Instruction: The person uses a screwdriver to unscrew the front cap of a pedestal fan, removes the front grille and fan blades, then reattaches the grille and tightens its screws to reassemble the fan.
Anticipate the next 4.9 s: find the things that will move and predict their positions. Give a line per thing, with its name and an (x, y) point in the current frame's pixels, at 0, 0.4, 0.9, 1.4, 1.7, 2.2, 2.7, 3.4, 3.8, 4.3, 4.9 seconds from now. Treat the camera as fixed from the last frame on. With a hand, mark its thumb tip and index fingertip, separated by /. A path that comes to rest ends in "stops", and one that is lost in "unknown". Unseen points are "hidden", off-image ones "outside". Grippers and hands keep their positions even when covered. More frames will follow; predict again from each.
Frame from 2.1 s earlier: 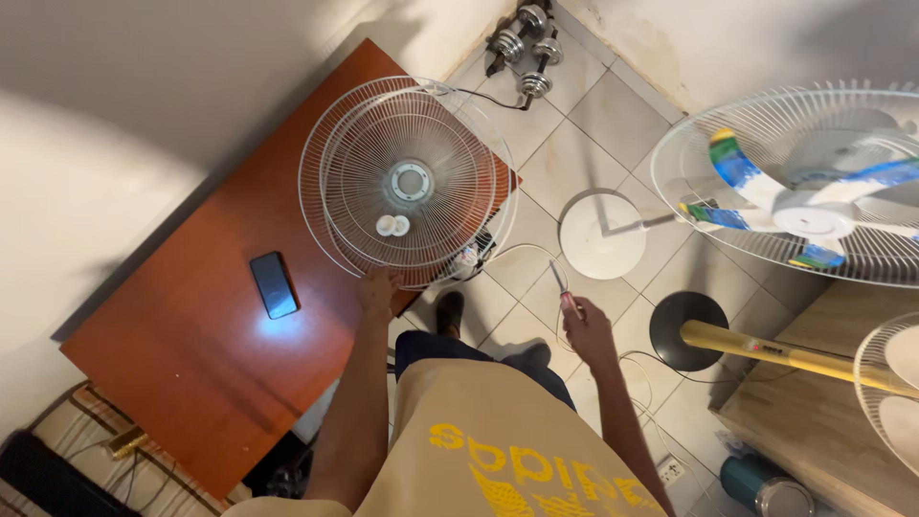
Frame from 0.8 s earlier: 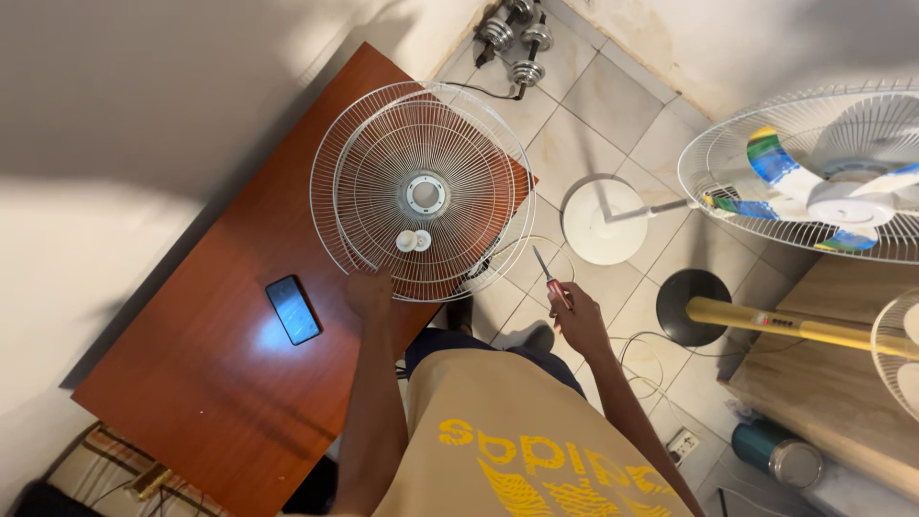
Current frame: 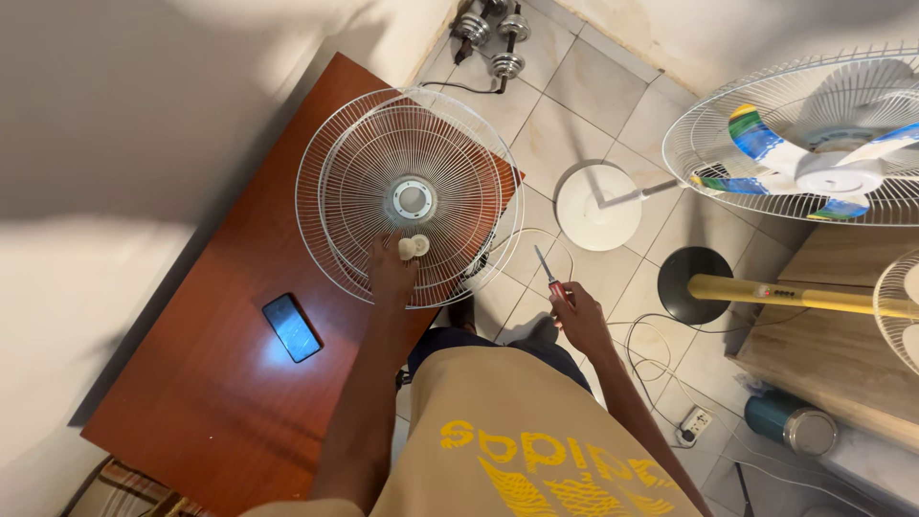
red-handled screwdriver: (554, 283) (560, 287) (604, 272) (684, 296) (705, 308) (761, 310) (836, 327) (832, 267) (795, 238) (798, 224) (826, 215)
white plastic fan cap: (406, 248) (420, 239) (565, 236) (653, 278) (676, 288) (748, 296) (814, 284) (830, 245) (791, 215) (800, 200) (820, 193)
blue, green and white fan blades: (839, 172) (839, 172) (839, 172) (839, 172) (839, 172) (839, 172) (839, 172) (839, 172) (839, 172) (884, 157) (891, 156)
left hand: (418, 262)/(400, 229) (432, 245)/(433, 227) (558, 254)/(571, 218) (649, 296)/(679, 265) (668, 295)/(686, 272) (754, 308)/(767, 283) (818, 286)/(820, 269) (835, 236)/(857, 227) (796, 167)/(800, 161) (883, 153)/(878, 143) (871, 138)/(860, 137)
right hand: (554, 296)/(556, 292) (558, 299)/(561, 296) (594, 275)/(582, 277) (666, 294)/(658, 304) (686, 302)/(677, 309) (744, 306)/(736, 319) (822, 317)/(799, 303) (836, 254)/(792, 248) (806, 225)/(773, 225) (817, 209)/(778, 207) (822, 196)/(786, 213)

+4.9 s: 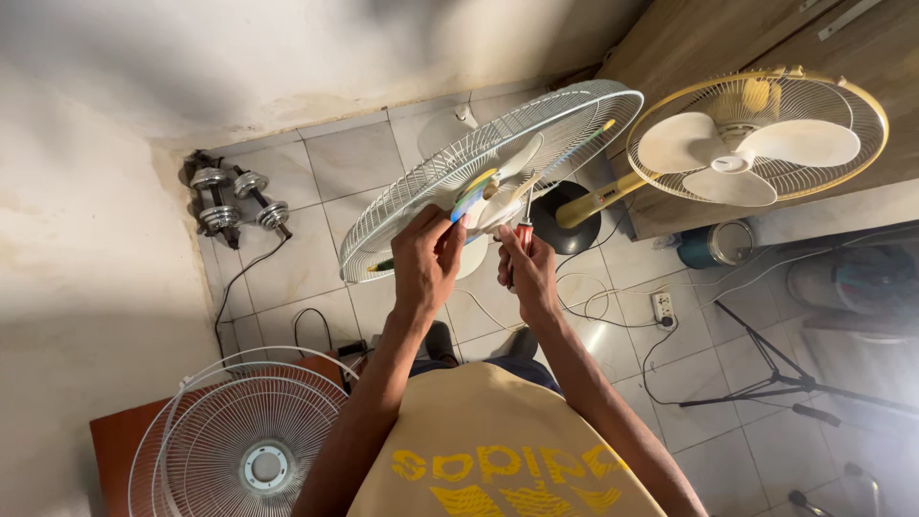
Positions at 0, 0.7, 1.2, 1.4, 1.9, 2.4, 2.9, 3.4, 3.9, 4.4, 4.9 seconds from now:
red-handled screwdriver: (524, 233) (523, 222) (517, 214) (513, 208) (514, 201) (518, 198) (513, 196) (516, 197) (515, 195) (515, 191) (518, 172)
white plastic fan cap: (505, 220) (493, 212) (492, 202) (489, 195) (488, 190) (493, 184) (488, 184) (488, 186) (487, 182) (487, 179) (491, 169)
blue, green and white fan blades: (497, 204) (482, 199) (475, 187) (472, 182) (480, 170) (488, 161) (476, 169) (475, 174) (476, 168) (477, 162) (483, 146)
left hand: (465, 219)/(461, 219) (468, 297)/(471, 289) (460, 320)/(439, 280) (465, 350)/(458, 326) (466, 251)/(470, 225) (483, 221)/(489, 166) (460, 252)/(433, 206) (437, 312)/(424, 288) (465, 284)/(450, 257) (460, 224)/(424, 181) (471, 216)/(484, 199)
right hand: (506, 228)/(502, 250) (504, 212)/(494, 233) (504, 202)/(485, 218) (501, 196)/(481, 215) (501, 188)/(488, 207) (504, 184)/(490, 204) (499, 185)/(488, 204) (502, 187)/(487, 204) (500, 181)/(484, 198) (493, 183)/(484, 199) (491, 174)/(491, 189)

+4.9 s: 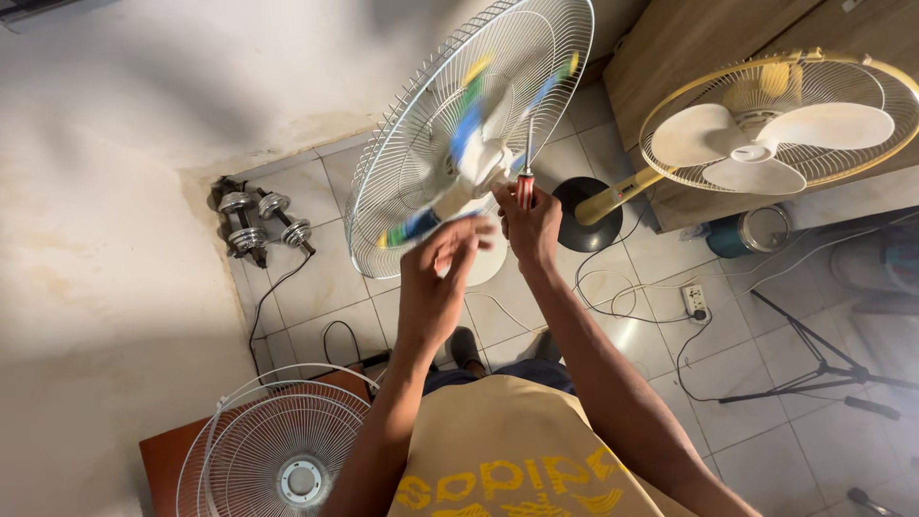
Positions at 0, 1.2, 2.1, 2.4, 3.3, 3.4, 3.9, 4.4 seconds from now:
left hand: (476, 236)/(488, 217) (426, 225)/(412, 201) (471, 284)/(447, 262) (483, 283)/(477, 263) (504, 339)/(487, 301) (506, 329)/(494, 299) (488, 297)/(475, 268) (467, 265)/(415, 222)

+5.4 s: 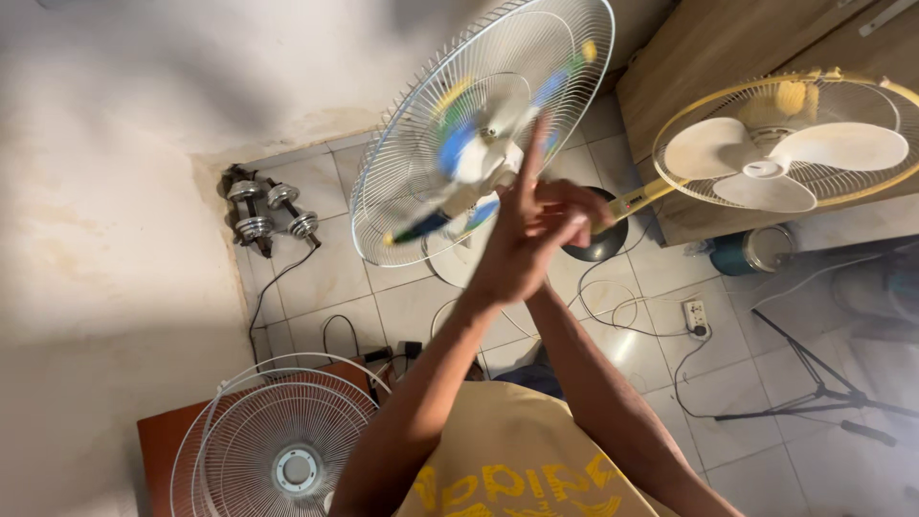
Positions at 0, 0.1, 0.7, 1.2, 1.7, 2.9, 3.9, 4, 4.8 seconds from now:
red-handled screwdriver: (532, 159) (533, 156) (524, 186) (521, 188) (525, 186) (529, 182) (547, 210) stops
white plastic fan cap: (504, 177) (504, 176) (500, 180) (499, 183) (499, 180) (507, 177) (515, 196) stops
blue, green and white fan blades: (491, 161) (491, 160) (488, 169) (490, 167) (489, 165) (497, 163) (507, 181) stops
left hand: (558, 207)/(558, 174) (586, 217)/(577, 144) (456, 225)/(463, 218) (485, 228)/(481, 205) (476, 201)/(459, 182) (498, 183)/(481, 179) (511, 203)/(493, 186) stops
right hand: (543, 202)/(522, 191) (532, 212)/(515, 202) (498, 191)/(511, 184) (498, 194)/(512, 195) (497, 188)/(509, 197) (501, 185)/(520, 178) (526, 219)/(530, 195) stops

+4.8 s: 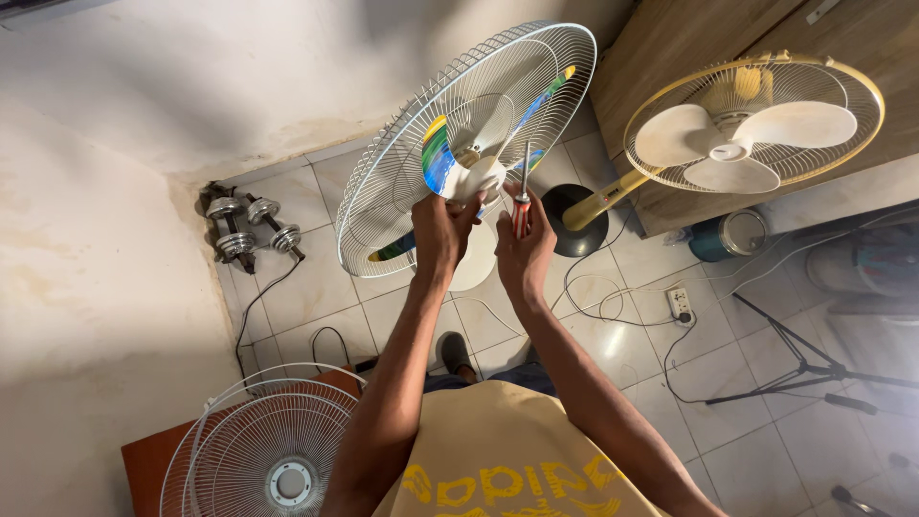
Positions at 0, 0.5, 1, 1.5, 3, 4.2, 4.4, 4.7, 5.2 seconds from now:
red-handled screwdriver: (521, 203) (533, 201) (535, 199) (535, 201) (523, 211) (509, 322) (506, 321) (483, 350) (421, 408)
white plastic fan cap: (490, 188) (487, 191) (490, 188) (501, 216) stops
blue, green and white fan blades: (481, 177) (480, 179) (482, 177) (479, 179) (480, 188) (496, 223) stops
left hand: (484, 193)/(467, 187) (480, 209)/(465, 198) (483, 197)/(468, 188) (481, 197)/(466, 188) (475, 201)/(458, 190) (457, 358)/(452, 348) (454, 368)/(449, 360) (413, 417)/(409, 412) (384, 466)/(364, 464)
right hand: (504, 215)/(510, 187) (512, 213)/(522, 185) (515, 212)/(521, 190) (515, 202)/(512, 210) (500, 215)/(503, 217) (518, 331)/(506, 314) (516, 333)/(506, 320) (492, 362)/(483, 348) (435, 419)/(426, 404)

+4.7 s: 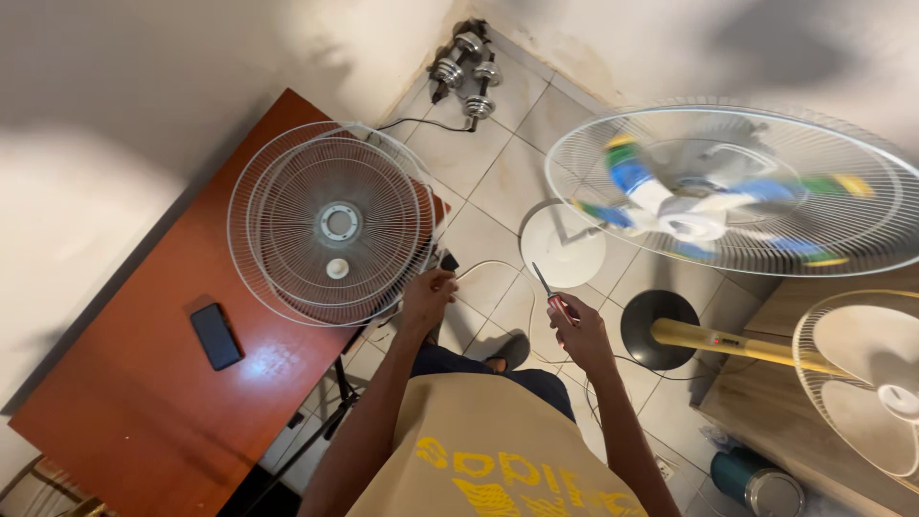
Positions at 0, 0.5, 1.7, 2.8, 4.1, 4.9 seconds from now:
red-handled screwdriver: (553, 297) (465, 282) (432, 267) (443, 266) (529, 338) (482, 298)
white wire fan grille: (339, 223) (335, 221) (327, 215) (326, 213) (319, 188) (381, 224)
white wire fan grille: hidden hidden (328, 224) (351, 227) (428, 245) (391, 211)
left hand: (453, 281)/(452, 276) (398, 286)/(388, 270) (388, 278)/(385, 266) (366, 272)/(369, 263) (347, 256)/(354, 241) (399, 319)/(406, 304)
right hand: (551, 310)/(551, 297) (467, 298)/(469, 286) (409, 266)/(416, 282) (422, 273)/(417, 274) (506, 340)/(497, 338) (462, 300)/(457, 309)

